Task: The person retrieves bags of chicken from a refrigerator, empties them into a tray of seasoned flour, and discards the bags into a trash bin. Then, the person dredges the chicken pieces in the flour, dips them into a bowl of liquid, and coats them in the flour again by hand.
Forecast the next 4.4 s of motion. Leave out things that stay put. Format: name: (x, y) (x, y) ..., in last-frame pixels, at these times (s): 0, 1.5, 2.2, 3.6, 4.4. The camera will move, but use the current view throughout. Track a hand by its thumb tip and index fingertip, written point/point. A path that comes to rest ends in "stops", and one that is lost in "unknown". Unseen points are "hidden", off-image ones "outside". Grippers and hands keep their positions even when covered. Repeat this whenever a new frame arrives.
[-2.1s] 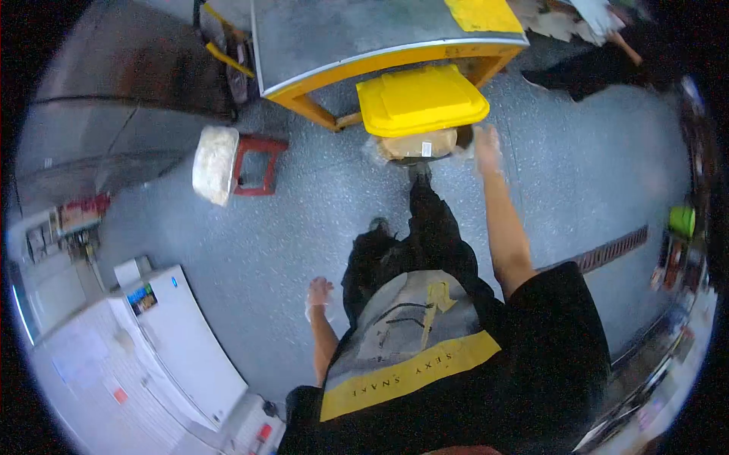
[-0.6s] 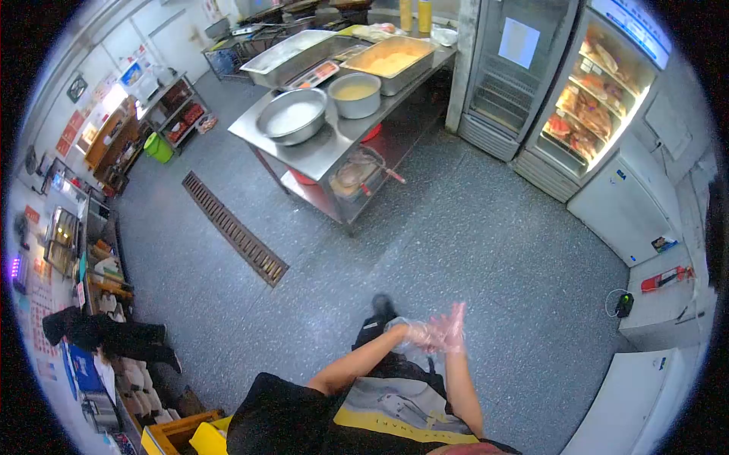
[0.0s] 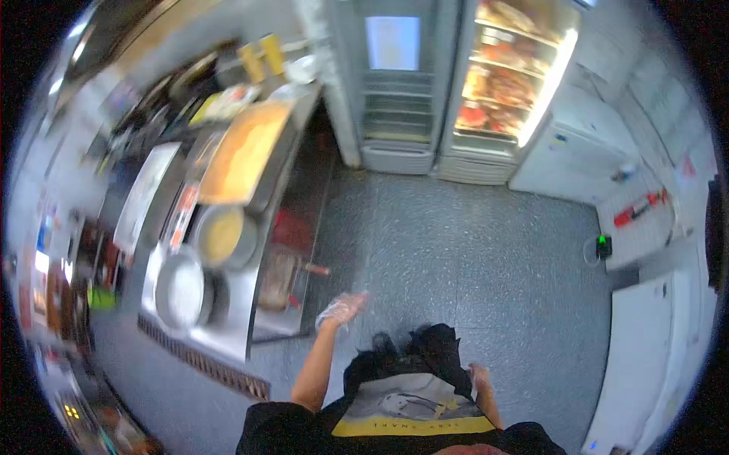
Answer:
glass refrigerator door: (508, 77) (509, 56) (571, 64) stops
clear chicken bag with red Sagula lettering: hidden hidden hidden (516, 120) (540, 79)
left hand: (365, 293)/(362, 302) (475, 65)/(470, 61) (368, 207)/(365, 209) (490, 141)/(484, 146) (526, 80)/(518, 74)
right hand: (466, 367)/(466, 365) (500, 213)/(502, 214) (522, 184)/(523, 190) (528, 112)/(523, 114) (561, 74)/(554, 75)

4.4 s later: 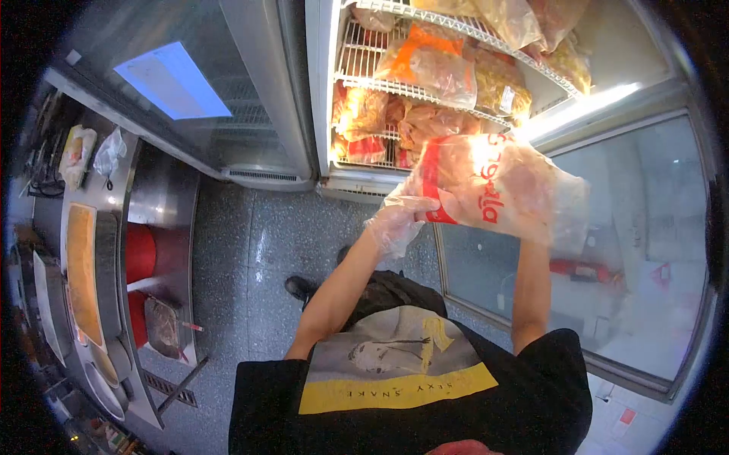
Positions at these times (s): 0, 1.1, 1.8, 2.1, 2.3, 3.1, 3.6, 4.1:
clear chicken bag with red Sagula lettering: (487, 184) (411, 171) (354, 174) (353, 174) (356, 175) (329, 179) (241, 211) (97, 310)
left hand: (439, 206)/(436, 161) (370, 186)/(359, 161) (302, 202)/(302, 179) (283, 213)/(298, 179) (282, 213)/(298, 178) (286, 231)/(296, 204) (227, 280)/(222, 251) (110, 341)/(103, 324)
right hand: (548, 176)/(533, 158) (428, 168)/(419, 159) (384, 176)/(371, 160) (400, 179)/(383, 164) (419, 166)/(399, 160) (357, 186)/(346, 184) (293, 197)/(282, 193) (89, 295)/(88, 297)

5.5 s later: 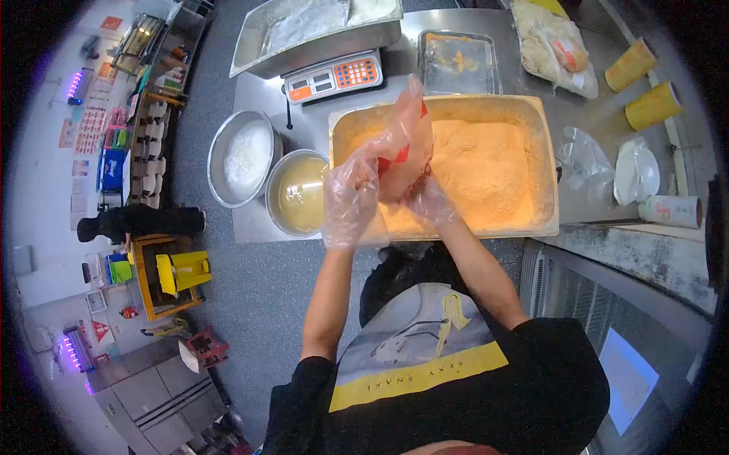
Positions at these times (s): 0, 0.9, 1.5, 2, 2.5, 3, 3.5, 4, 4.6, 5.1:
clear chicken bag with red Sagula lettering: (403, 148) (372, 151) (414, 150) (421, 154) (441, 164) (439, 161) (441, 135) (412, 125) (248, 249) (261, 217)
left hand: (368, 167)/(368, 155) (328, 156)/(326, 150) (387, 133)/(387, 132) (408, 153)/(384, 155) (427, 169)/(415, 163) (423, 169)/(413, 150) (353, 139)/(355, 122) (354, 150)/(343, 126) (210, 252)/(212, 252) (229, 253)/(249, 234)
right hand: (418, 161)/(397, 159) (426, 140)/(398, 144) (413, 149)/(405, 133) (438, 123)/(426, 117) (452, 135)/(440, 129) (459, 151)/(445, 135) (494, 123)/(471, 106) (442, 154)/(434, 148) (257, 255)/(264, 257) (281, 284)/(286, 283)

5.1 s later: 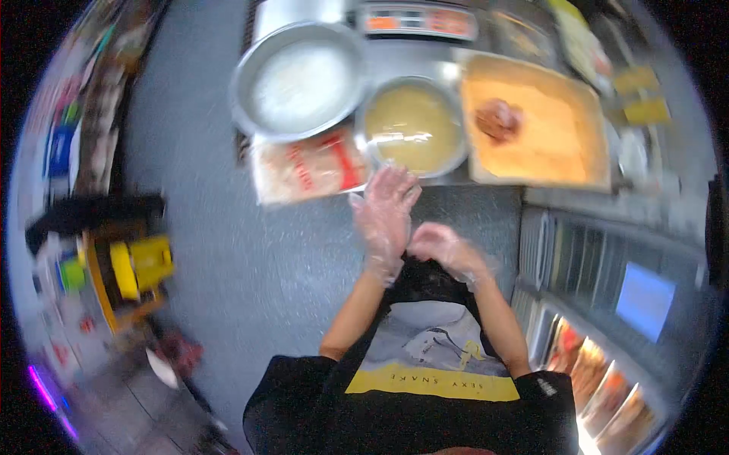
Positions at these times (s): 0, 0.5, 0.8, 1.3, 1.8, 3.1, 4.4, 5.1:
clear chicken bag with round red logo: hidden hidden hidden hidden (560, 348) (590, 410) (555, 404) (508, 446)
left hand: (343, 197)/(379, 166) (592, 301)/(589, 301) (590, 336)/(582, 329) (494, 313)/(486, 307) (490, 386)/(483, 381) (599, 419)/(600, 410) (556, 407)/(556, 398) (503, 454)/(503, 451)
right hand: (416, 241)/(413, 242) (539, 336)/(533, 328) (534, 370)/(527, 367) (517, 373)/(516, 374) (564, 342)/(560, 343) (589, 405)/(600, 403) (565, 403)/(564, 398) (507, 445)/(501, 440)

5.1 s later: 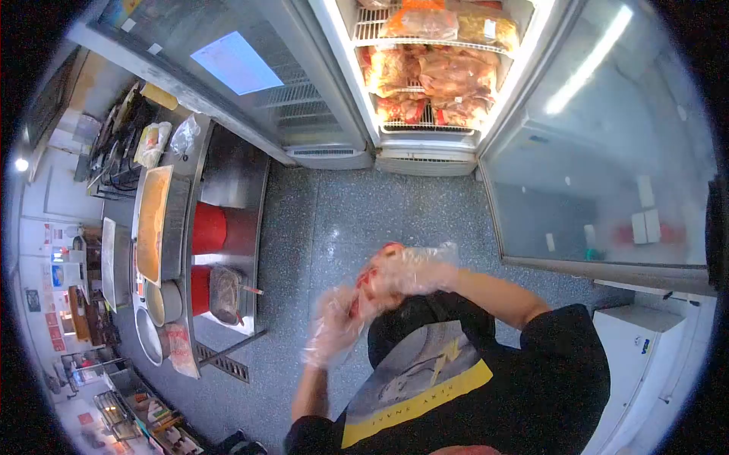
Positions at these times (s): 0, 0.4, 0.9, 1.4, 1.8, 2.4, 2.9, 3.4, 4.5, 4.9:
clear chicken bag with round red logo: (378, 282) (463, 366) (386, 368) (250, 364) (182, 346) (171, 293) (144, 285) (129, 277) (133, 279) (132, 284)
raw chicken piece: hidden hidden hidden hidden hidden hidden (130, 262) (119, 253) (130, 239) (129, 238)
left hand: (373, 304)/(362, 303) (427, 392)/(430, 381) (359, 377)/(342, 349) (276, 382)/(265, 356) (235, 361)/(231, 341) (193, 307)/(192, 300) (162, 301)/(164, 293) (140, 284)/(143, 277) (132, 281)/(138, 276) (136, 287)/(142, 282)
right hand: (375, 284)/(387, 286) (503, 370)/(490, 359) (427, 388)/(429, 374) (223, 406)/(202, 400) (170, 395)/(159, 391) (154, 289)/(151, 284) (126, 271)/(122, 268) (114, 257)/(112, 253) (123, 240)/(125, 239) (131, 268)/(131, 265)

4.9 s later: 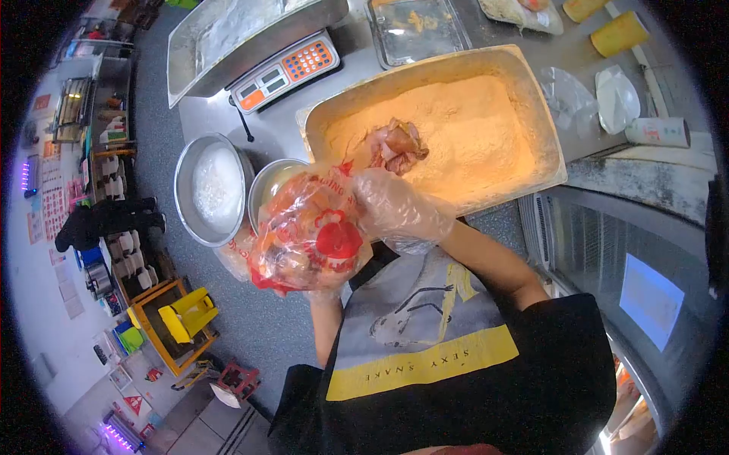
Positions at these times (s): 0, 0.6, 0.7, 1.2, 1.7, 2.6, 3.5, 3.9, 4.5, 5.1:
clear chicken bag with round red logo: (313, 225) (298, 234) (305, 229) (322, 222) (312, 225) (254, 227) (266, 223) (270, 222) (379, 227) hidden
raw chicken piece: hidden hidden hidden hidden hidden (367, 152) (412, 123) (416, 130) stops
left hand: (324, 253)/(327, 218) (293, 266)/(292, 230) (295, 266)/(295, 228) (279, 265)/(286, 225) (272, 263)/(275, 224) unknown
right hand: (349, 207)/(352, 197) (420, 145)/(407, 139) (395, 173)/(379, 171) (341, 227)/(324, 186) (324, 211)/(305, 189) (288, 215)/(268, 195) (399, 145)/(396, 136) (328, 221)/(321, 203) (499, 218)/(500, 203) (575, 401)/(583, 365)

